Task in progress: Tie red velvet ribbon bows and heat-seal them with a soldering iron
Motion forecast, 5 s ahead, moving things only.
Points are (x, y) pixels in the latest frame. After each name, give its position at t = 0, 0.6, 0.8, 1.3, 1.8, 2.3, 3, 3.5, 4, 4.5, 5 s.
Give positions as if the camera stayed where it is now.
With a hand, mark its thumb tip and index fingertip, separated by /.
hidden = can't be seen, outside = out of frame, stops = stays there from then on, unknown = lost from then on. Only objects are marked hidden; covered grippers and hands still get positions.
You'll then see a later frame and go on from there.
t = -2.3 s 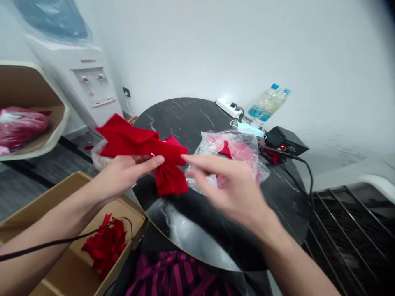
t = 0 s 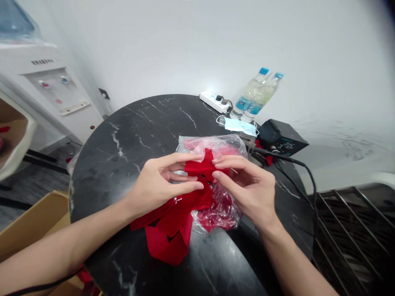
red velvet ribbon bow: (177, 206) (177, 206) (177, 207) (176, 208) (182, 276) (186, 273) (206, 195) (209, 185) (210, 189) (209, 191) (207, 193)
short red ribbon strip: (202, 169) (202, 174) (206, 178) (257, 219) outside (213, 231) (224, 189) (225, 191) (207, 189) stops
left hand: (201, 184)/(202, 157) (199, 177)/(200, 168) (194, 193)/(195, 176) (180, 209)/(179, 197) (156, 233)/(176, 233) (177, 235)/(191, 239) (212, 202)/(204, 182) (207, 182)/(201, 179) (207, 186)/(195, 190) (204, 185)/(199, 182) (202, 183)/(200, 178)
right hand: (215, 174)/(217, 167) (207, 178)/(202, 171) (217, 178)/(212, 177) (266, 225)/(262, 223) outside (219, 249)/(215, 247) (233, 190)/(233, 195) (238, 198)/(234, 202) (212, 198)/(210, 196) (213, 196)/(214, 200) (212, 196)/(213, 203)

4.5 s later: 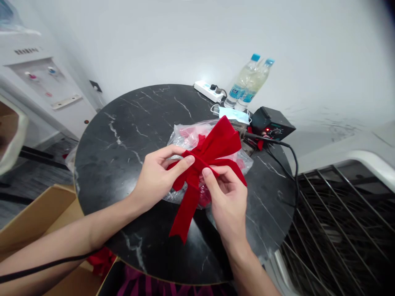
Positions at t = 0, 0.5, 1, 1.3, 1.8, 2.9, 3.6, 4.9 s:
red velvet ribbon bow: (201, 164) (199, 168) (199, 168) (198, 173) (200, 175) (189, 168) (192, 175) (186, 193)
short red ribbon strip: (199, 164) (197, 164) (198, 166) (198, 172) (201, 178) (196, 173) (213, 175) (193, 182)
left hand: (196, 160)/(192, 159) (195, 159)/(193, 157) (195, 165)/(191, 156) (195, 168)/(190, 167) (198, 184)/(195, 164) (194, 164)/(191, 162) (196, 172)/(191, 173) (197, 188)/(195, 168)
right hand: (204, 169)/(206, 173) (203, 171)/(205, 177) (203, 173)/(206, 176) (203, 177)/(208, 179) (201, 181)/(205, 181) unknown

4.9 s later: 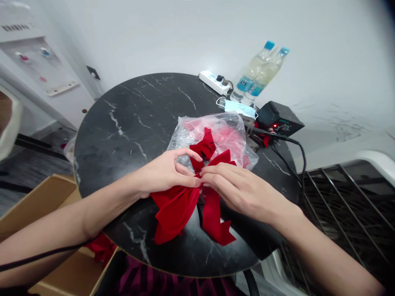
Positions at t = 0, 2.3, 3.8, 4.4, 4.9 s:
red velvet ribbon bow: (194, 187) hidden (196, 161) stops
short red ribbon strip: (200, 176) hidden (204, 155) (207, 153) (204, 155)
right hand: (212, 184)/(202, 182) (260, 151)/(263, 160) (197, 201)/(193, 191) (263, 140)/(269, 140) (272, 130)/(273, 129)

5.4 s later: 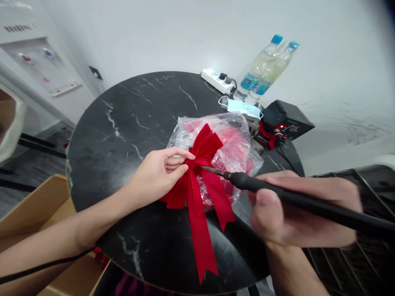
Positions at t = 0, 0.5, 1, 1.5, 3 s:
black soldering iron: (278, 193) (264, 194) (257, 197) (253, 206) hidden
right hand: (249, 186)/(252, 183) (234, 187)/(241, 179) (228, 186)/(234, 183) (237, 201)/(237, 196) unknown

